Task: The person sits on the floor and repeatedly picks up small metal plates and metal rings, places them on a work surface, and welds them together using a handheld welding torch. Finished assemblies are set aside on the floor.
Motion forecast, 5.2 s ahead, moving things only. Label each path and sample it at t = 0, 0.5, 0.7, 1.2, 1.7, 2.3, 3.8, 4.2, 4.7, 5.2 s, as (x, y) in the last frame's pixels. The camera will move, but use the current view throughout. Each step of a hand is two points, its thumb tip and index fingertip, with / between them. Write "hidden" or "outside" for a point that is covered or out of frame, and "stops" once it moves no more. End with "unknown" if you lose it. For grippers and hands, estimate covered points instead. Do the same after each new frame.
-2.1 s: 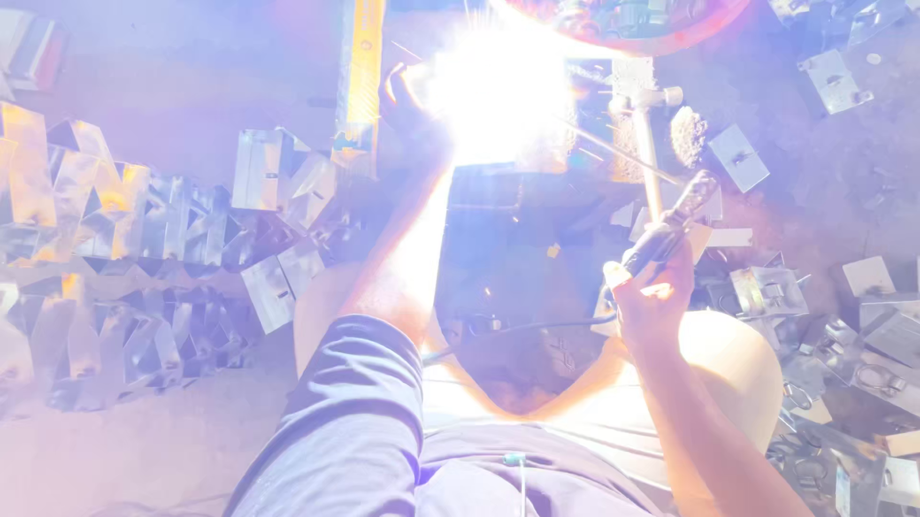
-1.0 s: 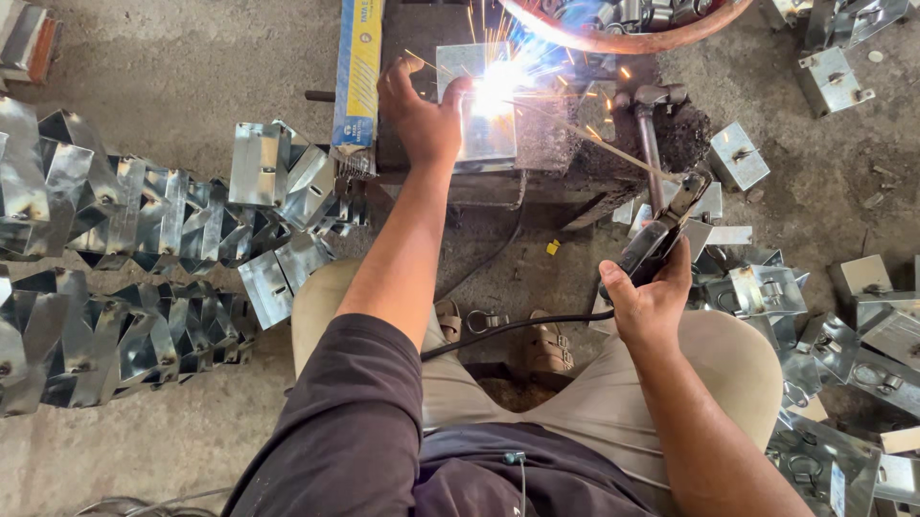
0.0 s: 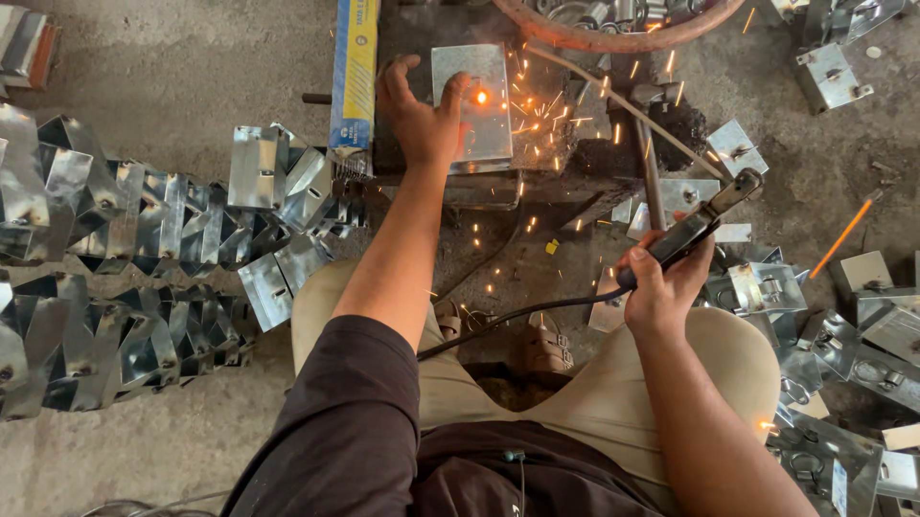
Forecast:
welding electrode holder with rod: (687, 233) (702, 235) (702, 238) (713, 246) (717, 254) (681, 228) (675, 238) (685, 234) (568, 302) (476, 295)
metal plate with attached ring: (471, 103) (467, 110) (467, 110) (488, 108) (497, 135) (498, 119) (500, 121) (503, 122) (492, 120) (492, 120)
left hand: (466, 79)/(417, 63) (509, 161)/(427, 134) (514, 169)/(435, 133) (424, 177)/(507, 171) (446, 178)/(440, 94) (438, 173)/(431, 86) (438, 173)/(430, 90) (451, 167)/(437, 75) (556, 317)/(565, 283) (597, 235)/(611, 202)
right hand: (638, 253)/(680, 219) (698, 237)/(699, 214) (695, 243)/(694, 218) (729, 242)/(714, 230) (691, 249)/(724, 223) (648, 244)/(675, 220) (652, 244)/(673, 208) (665, 232)/(691, 202) (553, 333)/(605, 278) (481, 320)/(477, 278)

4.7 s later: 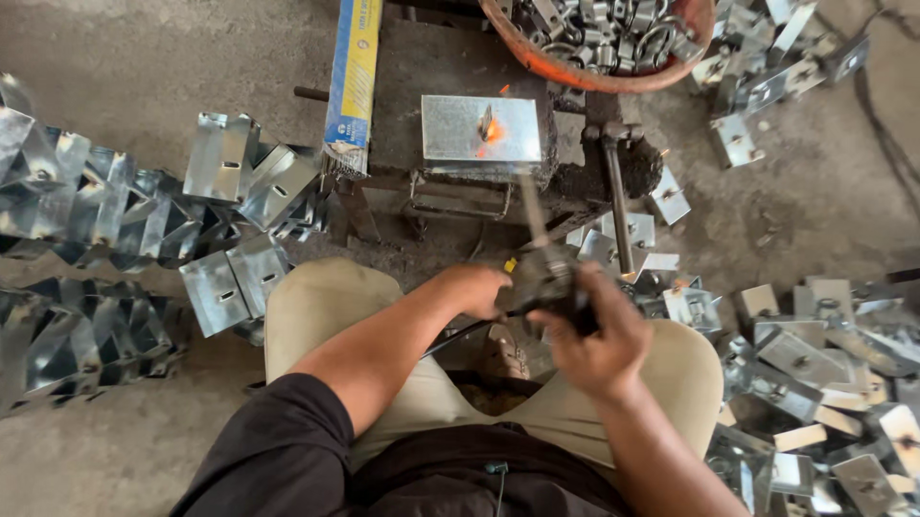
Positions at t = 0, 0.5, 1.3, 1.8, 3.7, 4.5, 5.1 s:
welding electrode holder with rod: (553, 287) (466, 280) (458, 268) (455, 269) (676, 380) (730, 402) hidden
metal plate with attached ring: (480, 129) (480, 129) (480, 129) (480, 129) hidden outside hidden
left hand: (508, 320)/(515, 289) (551, 243)/(562, 216) (557, 250)/(565, 221) (558, 257)/(565, 223) unknown
right hand: (538, 317)/(587, 266) (466, 306)/(473, 261) (461, 295)/(459, 249) (462, 296)/(460, 248) (699, 393)/(683, 402) (771, 392)/(759, 391) (707, 273)/(705, 269)

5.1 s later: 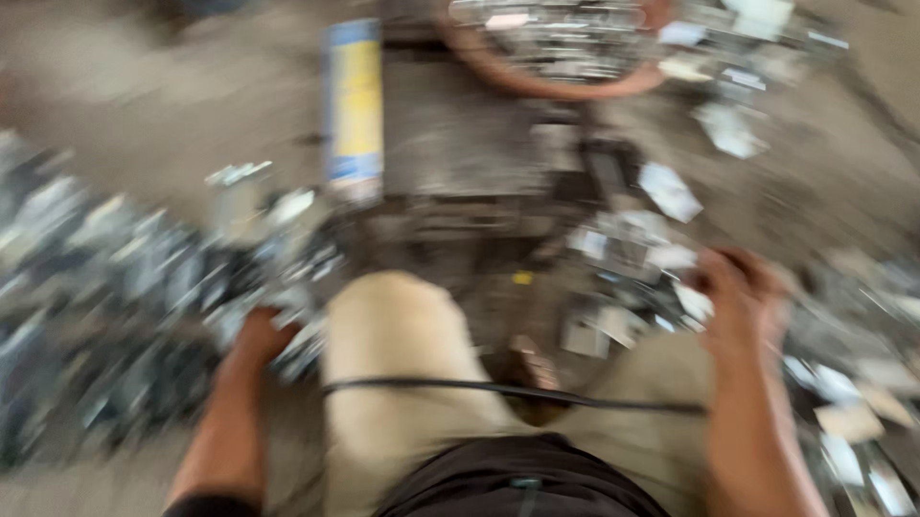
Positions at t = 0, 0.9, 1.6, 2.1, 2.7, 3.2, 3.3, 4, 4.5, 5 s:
slotted metal plate: (239, 205) (238, 193) (459, 195) (465, 208) (444, 202) (444, 202) (444, 202) (444, 202) (468, 205) (472, 201)
metal ring with clip: hidden hidden hidden hidden (609, 36) (631, 112) (609, 137) (484, 189) (462, 174) (462, 171)
ball-peen hammer: (615, 180) (615, 180) (615, 180) (615, 180) (615, 180) (615, 180) (615, 180) (615, 180) (609, 159) (724, 67)
left hand: (276, 335)/(262, 320) (275, 231)/(270, 220) (485, 250)/(502, 233) (548, 173)/(533, 154) (632, 25)/(596, 65) (641, 122)/(623, 116) (621, 166)/(606, 145) (472, 137)/(476, 164) (461, 143)/(457, 140) (464, 138)/(456, 131)
right hand: (715, 263)/(713, 259) (656, 240)/(658, 234) (565, 210)/(561, 200) (506, 227)/(502, 219) (529, 222)/(527, 211) (609, 182)/(585, 177) (618, 179)/(587, 171) (525, 227)/(540, 197) (607, 205)/(633, 181) (699, 177)/(698, 165)

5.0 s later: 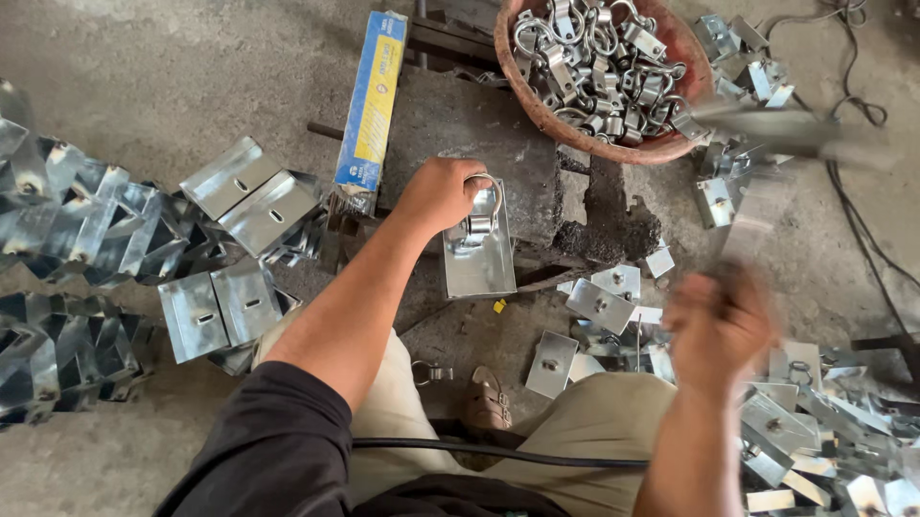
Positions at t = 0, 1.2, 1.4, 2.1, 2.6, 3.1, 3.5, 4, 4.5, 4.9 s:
welding electrode holder with rod: (694, 452) (694, 452) (694, 452) (694, 452) (741, 421) (651, 324) (599, 303) stops
slotted metal plate: (479, 241) (476, 240) (484, 193) (473, 180) (465, 171) (457, 167) stops
metal ring with clip: (479, 213) (490, 217) (495, 153) (480, 168) (470, 162) stops
ball-peen hammer: (762, 194) (619, 245) (611, 250) stops
left hand: (488, 182)/(482, 173) (476, 189)/(469, 185) (476, 203)/(469, 199) (481, 169)/(481, 162) (466, 156)/(464, 151) stops
right hand: (707, 277)/(707, 265) (617, 296)/(629, 281) (608, 299)/(616, 276) (724, 415)/(740, 419) (738, 410)/(741, 401) (673, 303)/(661, 294) (552, 309)/(587, 283) (555, 313)/(592, 287) (558, 316)/(597, 282) (552, 317)/(586, 291)

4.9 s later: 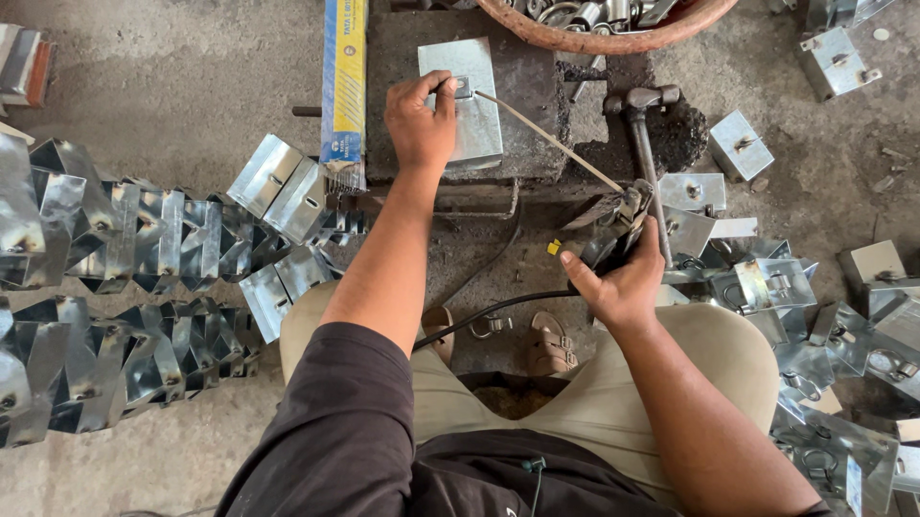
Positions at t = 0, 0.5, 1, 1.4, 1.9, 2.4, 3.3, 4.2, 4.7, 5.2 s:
welding electrode holder with rod: (621, 233) (612, 232) (608, 230) (608, 230) (611, 229) (625, 227) (696, 254) (683, 261) (654, 255) (650, 240)
slotted metal plate: (460, 99) (461, 97) (461, 96) (461, 94) (459, 93) (458, 100) (438, 131) (481, 149) (465, 143) (475, 130)
metal ring with clip: (461, 88) (463, 86) hidden hidden hidden (457, 89) (431, 163) (482, 145) (464, 138) hidden
left hand: (453, 82)/(448, 78) (453, 81)/(447, 76) (451, 77)/(447, 73) (450, 77)/(446, 71) (443, 79)/(437, 75) (443, 76)/(436, 70) (404, 161)/(411, 145) (438, 189)/(414, 104) (409, 185)/(402, 95) (417, 178)/(409, 93)
right hand: (567, 253)/(611, 215) (562, 253)/(603, 222) (560, 253)/(603, 227) (557, 254)/(603, 232) (561, 247)/(610, 218) (577, 240)/(625, 201) (662, 240)/(701, 215) (667, 239)/(712, 208) (612, 250)/(656, 210) (610, 250)/(647, 210)

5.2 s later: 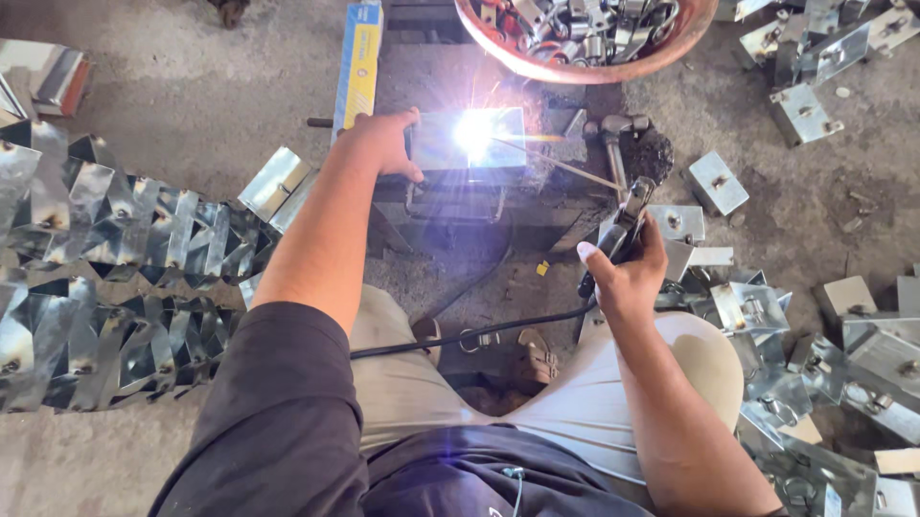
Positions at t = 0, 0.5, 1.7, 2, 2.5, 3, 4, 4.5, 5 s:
welding electrode holder with rod: (618, 233) (621, 233) (630, 231) (623, 229) (444, 300) (432, 290) (441, 283) stops
left hand: (415, 185)/(412, 112) (417, 184)/(414, 109) (417, 184)/(413, 103) (436, 192)/(407, 120) (506, 325)/(517, 299) (515, 308)/(526, 286) (521, 300)/(527, 281) (520, 303)/(525, 281) (523, 299)/(531, 272)
right hand: (585, 247)/(618, 214) (589, 246)/(619, 212) (605, 222)/(634, 203) (596, 243)/(629, 211) (439, 323)/(448, 272) (438, 318)/(432, 267) (441, 308)/(444, 257) (442, 300)/(442, 249) (440, 305)/(436, 253)

